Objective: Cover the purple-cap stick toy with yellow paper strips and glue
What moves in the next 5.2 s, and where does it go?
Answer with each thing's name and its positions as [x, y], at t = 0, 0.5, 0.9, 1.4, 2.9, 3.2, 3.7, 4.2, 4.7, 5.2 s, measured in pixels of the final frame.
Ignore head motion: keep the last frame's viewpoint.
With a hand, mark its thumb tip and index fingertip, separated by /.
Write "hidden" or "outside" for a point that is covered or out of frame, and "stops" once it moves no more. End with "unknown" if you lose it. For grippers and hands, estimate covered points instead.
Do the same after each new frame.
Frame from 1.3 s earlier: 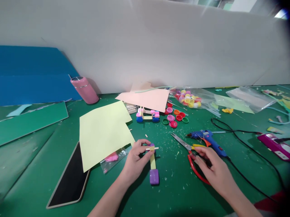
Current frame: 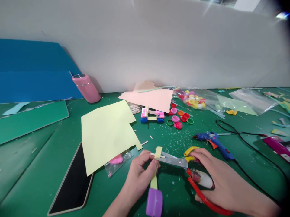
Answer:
purple-cap stick toy: [154, 182] [153, 184] [153, 184] [153, 183] [156, 181] [147, 174] [148, 174] [154, 173] [154, 174] [161, 175]
red and yellow scissors: [193, 172] [189, 171] [188, 170] [188, 169] [194, 155] [202, 155] stops
small yellow paper piece: [159, 151] [161, 155] [161, 154] [160, 155] [157, 150] [157, 150] [155, 152] [161, 153] [168, 153] hidden
left hand: [159, 159]/[161, 167] [159, 162]/[161, 171] [159, 162]/[162, 169] [159, 161]/[161, 168] [158, 159]/[163, 163] [146, 151]/[150, 153] [148, 151]/[150, 156] [153, 155]/[156, 157] [151, 164]/[152, 156] [159, 161]/[162, 161]
right hand: [198, 194]/[189, 158] [194, 180]/[186, 159] [191, 178]/[183, 160] [190, 176]/[183, 161] [187, 156]/[184, 147] [161, 150]/[158, 149] [157, 149]/[158, 151] [156, 152]/[157, 153] [166, 156]/[166, 155] [172, 159]/[170, 160]

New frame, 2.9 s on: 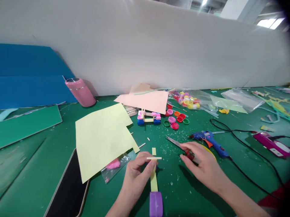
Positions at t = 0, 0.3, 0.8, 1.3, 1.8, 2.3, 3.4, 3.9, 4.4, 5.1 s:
purple-cap stick toy: [154, 183] [144, 177] [146, 176] [152, 175] [152, 176] [159, 177] stops
red and yellow scissors: [190, 154] [198, 154] stops
small yellow paper piece: [154, 151] [154, 152] [153, 154] [159, 154] [165, 154] hidden [162, 160] [161, 159] stops
left hand: [155, 161]/[160, 164] [144, 153]/[147, 155] [145, 154]/[148, 158] [150, 157]/[154, 159] [149, 166]/[150, 158] [157, 163]/[160, 163] [156, 164]/[160, 161] [158, 161]/[160, 161] stops
right hand: [184, 155]/[180, 147] [158, 152]/[156, 151] [154, 151]/[155, 153] [154, 154]/[155, 155] [164, 157]/[163, 156] [169, 159]/[168, 161] [163, 156]/[155, 158] [162, 156]/[155, 158] [162, 155]/[163, 161] [161, 155]/[164, 161]

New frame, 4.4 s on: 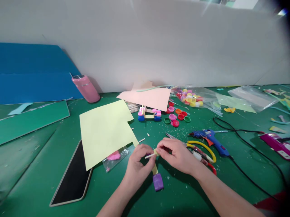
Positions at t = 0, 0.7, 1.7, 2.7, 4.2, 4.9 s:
small yellow paper piece: [156, 152] [156, 152] [158, 153] [157, 154] [158, 149] [145, 143]
left hand: [155, 155]/[156, 156] [154, 156]/[156, 156] [155, 156]/[159, 155] [155, 155]/[159, 156] [152, 156]/[156, 148] [144, 143]/[147, 150]
right hand: [159, 150]/[159, 156] [158, 149]/[160, 155] [163, 145]/[164, 151] [160, 156]/[156, 155] [162, 150]/[163, 156] [200, 161]/[197, 149]

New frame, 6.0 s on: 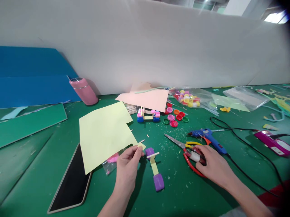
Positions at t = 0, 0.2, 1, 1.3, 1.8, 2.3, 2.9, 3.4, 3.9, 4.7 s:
red and yellow scissors: [192, 153] [191, 152] [179, 169] [177, 170] [175, 169] [173, 169] [173, 170] [174, 170] [174, 170] [189, 152]
left hand: [142, 147]/[143, 150] [143, 147]/[144, 150] [142, 148]/[143, 151] [144, 150]/[144, 150] [145, 151]/[144, 152] [145, 151]/[145, 152] [145, 151]/[146, 153] [145, 152]/[146, 155] [146, 151]/[148, 154] [142, 149]/[146, 151]
right hand: [199, 161]/[194, 149] [199, 161]/[194, 150] [177, 182]/[176, 156] [176, 184]/[174, 157] [172, 184]/[171, 158] [171, 183]/[170, 159] [170, 178]/[170, 161] [172, 179]/[171, 165] [172, 176]/[173, 167] [189, 157]/[191, 149]

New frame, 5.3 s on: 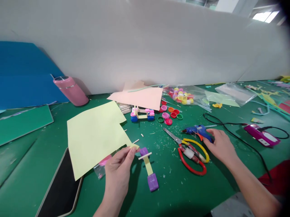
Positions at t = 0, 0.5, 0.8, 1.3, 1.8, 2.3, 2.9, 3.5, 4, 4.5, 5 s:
blue hot glue gun: [201, 133] [198, 128] [195, 123] [130, 133] [130, 133] [162, 137] [154, 146] [153, 146] [155, 146] [157, 146] [159, 146]
left hand: [136, 149]/[136, 147] [134, 149]/[136, 149] [133, 149]/[136, 150] [137, 153]/[141, 153] [135, 151]/[135, 153] [129, 148]/[129, 152] [132, 149]/[132, 152] stops

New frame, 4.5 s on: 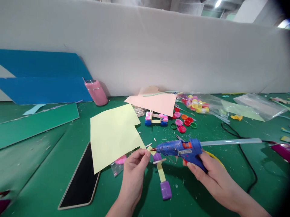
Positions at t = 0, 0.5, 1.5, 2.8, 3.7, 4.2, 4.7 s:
right hand: [189, 163]/[186, 165] [191, 164]/[185, 162] [190, 162]/[185, 158] [193, 165]/[188, 165] [192, 164]/[188, 162] [191, 164]/[186, 159] [193, 162]/[191, 165]

